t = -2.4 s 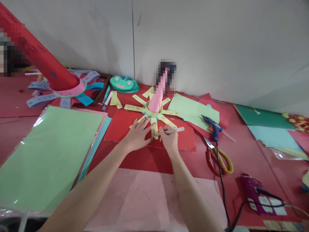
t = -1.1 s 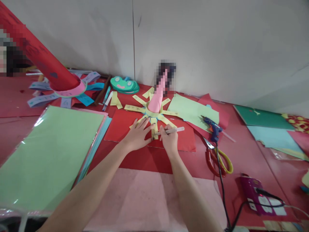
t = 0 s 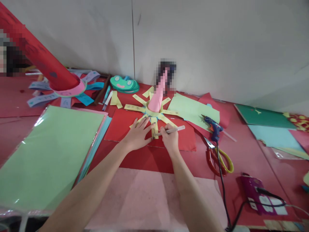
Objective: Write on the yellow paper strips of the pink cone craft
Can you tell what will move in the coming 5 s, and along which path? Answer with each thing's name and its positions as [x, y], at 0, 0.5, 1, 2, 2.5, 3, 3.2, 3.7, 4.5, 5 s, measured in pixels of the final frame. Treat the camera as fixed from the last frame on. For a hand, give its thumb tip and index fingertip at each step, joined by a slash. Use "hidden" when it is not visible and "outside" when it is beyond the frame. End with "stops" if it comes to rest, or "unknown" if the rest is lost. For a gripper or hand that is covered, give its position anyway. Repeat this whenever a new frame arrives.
white marker pen: [174, 130] [173, 129] [173, 130] [173, 130] [174, 130] [174, 130] [174, 130] [177, 129] [187, 136] [182, 133]
right hand: [162, 127]/[166, 133] [162, 127]/[166, 133] [161, 126]/[164, 134] [160, 126]/[164, 134] [163, 126]/[166, 133] [162, 126]/[166, 133] [162, 126]/[166, 133] [166, 123]/[169, 132] [181, 121]/[179, 123] [185, 122]/[184, 122]

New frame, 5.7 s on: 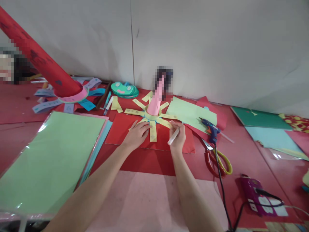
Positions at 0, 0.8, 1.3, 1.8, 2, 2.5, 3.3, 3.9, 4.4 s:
pink paper cone craft with yellow strips: [154, 109] [152, 107] [147, 106] [147, 106] [146, 105] [147, 106] [146, 107] [139, 103] [150, 109]
white marker pen: [173, 136] [174, 138] [171, 139] [170, 140] [169, 140] [169, 141] [167, 144] [174, 139] [181, 137]
left hand: [146, 130]/[151, 127] [155, 137]/[159, 132] [155, 136]/[157, 129] [151, 133]/[154, 123] [150, 132]/[152, 120] [149, 133]/[153, 123] [150, 133]/[153, 123] [147, 127]/[149, 115] [150, 133]/[157, 127]
right hand: [179, 124]/[174, 125] [173, 126]/[173, 125] [167, 128]/[166, 127] [164, 129]/[163, 128] [164, 129]/[163, 128] [162, 130]/[162, 129] [158, 133]/[158, 130] [171, 127]/[171, 126] [179, 126]/[181, 124]

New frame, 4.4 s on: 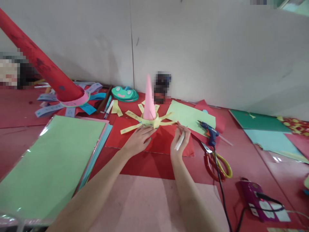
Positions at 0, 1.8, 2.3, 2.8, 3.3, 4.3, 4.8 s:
pink paper cone craft with yellow strips: [150, 113] [154, 121] [155, 126] [154, 125] [157, 123] [157, 128] [158, 129]
white marker pen: [180, 140] [160, 145] [161, 145] [158, 145] [162, 142] [163, 144] [171, 141]
left hand: [149, 136]/[156, 130] [149, 133]/[154, 131] [148, 131]/[149, 130] [150, 132]/[150, 133] [141, 126]/[145, 122] [144, 132]/[151, 131] [148, 135]/[148, 136]
right hand: [178, 129]/[180, 128] [155, 136]/[155, 132] [159, 137]/[159, 135] [157, 136]/[156, 133] [160, 133]/[161, 132] [166, 141]/[164, 137] [169, 135]/[170, 134]

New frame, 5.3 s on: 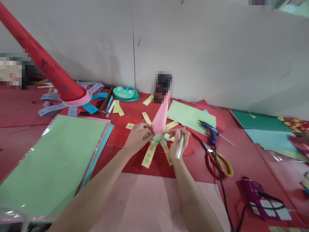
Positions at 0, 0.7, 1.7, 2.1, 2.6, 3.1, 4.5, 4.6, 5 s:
pink paper cone craft with yellow strips: [159, 127] [159, 125] [149, 119] [147, 119] [148, 119] [145, 116] [157, 127] stops
white marker pen: [180, 146] [175, 143] [163, 145] [168, 146] [173, 144] [182, 142] hidden hidden [169, 142]
left hand: [151, 133]/[149, 135] [150, 133]/[151, 135] [143, 128]/[149, 126] [149, 129]/[151, 128] [149, 129]/[151, 130] [142, 127]/[144, 127] [143, 131]/[150, 133] [144, 132]/[151, 134] [144, 132]/[148, 131]
right hand: [179, 131]/[177, 131] [173, 128]/[170, 127] [157, 135]/[156, 133] [160, 133]/[158, 131] [169, 129]/[167, 130] [182, 128]/[179, 127] unknown

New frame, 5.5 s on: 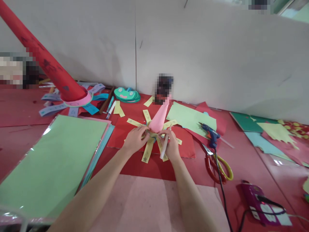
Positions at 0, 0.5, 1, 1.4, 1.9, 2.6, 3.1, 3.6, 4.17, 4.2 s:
white marker pen: [164, 146] [166, 146] [177, 151] [170, 146] [168, 147] [168, 147] [171, 148] [183, 152] [173, 146] [173, 146]
right hand: [160, 135]/[159, 134] [161, 135]/[161, 133] [163, 138]/[157, 142] [156, 137]/[157, 139] [156, 138]/[157, 141] [156, 138]/[158, 140] [158, 138]/[160, 144] [174, 135]/[171, 139] [161, 135]/[160, 141] [160, 135]/[160, 141]

